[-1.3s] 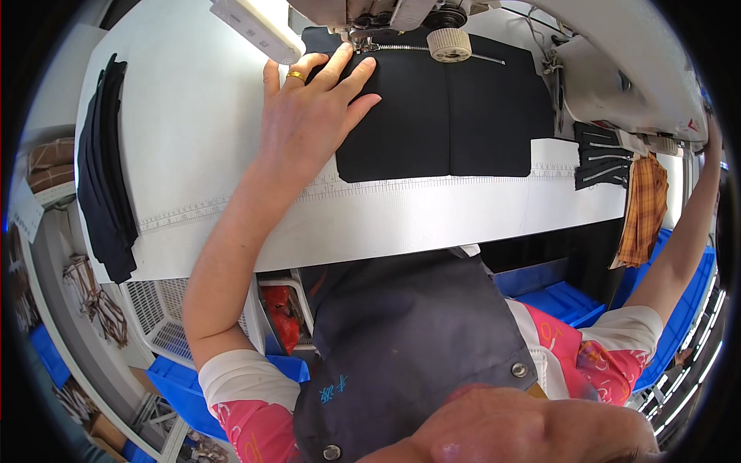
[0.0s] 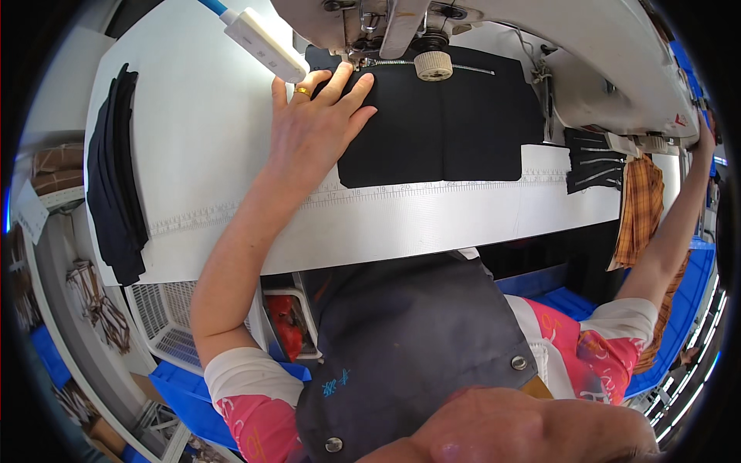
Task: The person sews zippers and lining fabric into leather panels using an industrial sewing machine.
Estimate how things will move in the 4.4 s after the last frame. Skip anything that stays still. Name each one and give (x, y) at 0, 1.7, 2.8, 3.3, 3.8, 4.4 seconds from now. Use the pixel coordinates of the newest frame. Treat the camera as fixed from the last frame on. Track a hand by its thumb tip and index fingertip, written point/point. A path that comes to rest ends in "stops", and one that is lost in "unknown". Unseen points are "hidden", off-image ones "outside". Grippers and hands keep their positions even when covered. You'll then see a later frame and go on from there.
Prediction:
black panel with silver zipper: (424, 116) (407, 255) (408, 248) (425, 142) (420, 139) (417, 158)
metal thread snips: (548, 102) (546, 104) (522, 120) hidden hidden hidden
left hand: (368, 110)/(367, 80) (340, 282)/(355, 265) (336, 201)/(330, 165) (357, 94)/(345, 71) (350, 81)/(335, 64) (346, 108)/(344, 99)

